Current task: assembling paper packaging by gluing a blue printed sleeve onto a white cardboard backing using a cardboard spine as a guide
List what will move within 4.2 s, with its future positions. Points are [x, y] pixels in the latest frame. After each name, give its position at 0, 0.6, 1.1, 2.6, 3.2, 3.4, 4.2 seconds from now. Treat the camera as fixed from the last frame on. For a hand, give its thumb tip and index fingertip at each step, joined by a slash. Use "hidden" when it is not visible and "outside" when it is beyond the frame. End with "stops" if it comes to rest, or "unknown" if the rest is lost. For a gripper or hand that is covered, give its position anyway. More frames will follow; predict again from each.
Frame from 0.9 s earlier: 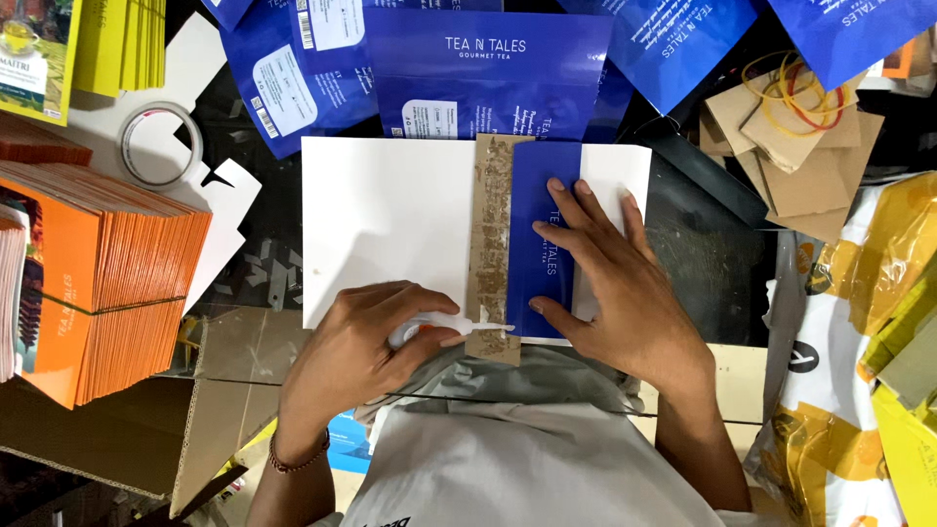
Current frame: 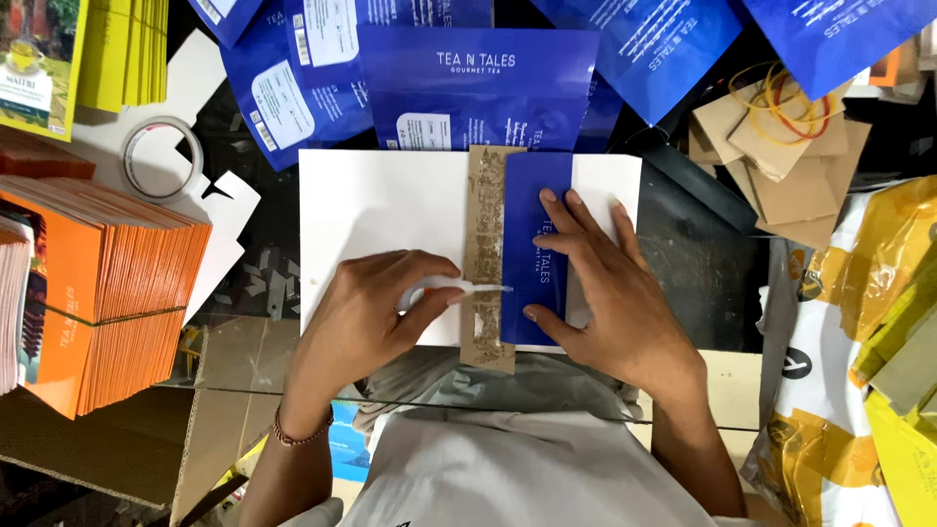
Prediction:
small white glue bottle: [436, 287] [442, 207] [394, 162] [264, 199] stops
blue printed sleeve with white inner side: [447, 247] [447, 247] [447, 247] [447, 247] [438, 249] [429, 253] [494, 252]
left hand: [459, 292]/[451, 280] [470, 208]/[457, 193] [404, 166]/[403, 125] [240, 292]/[246, 282] [295, 295]/[295, 306] [287, 297]/[307, 321] [508, 251]/[506, 184]

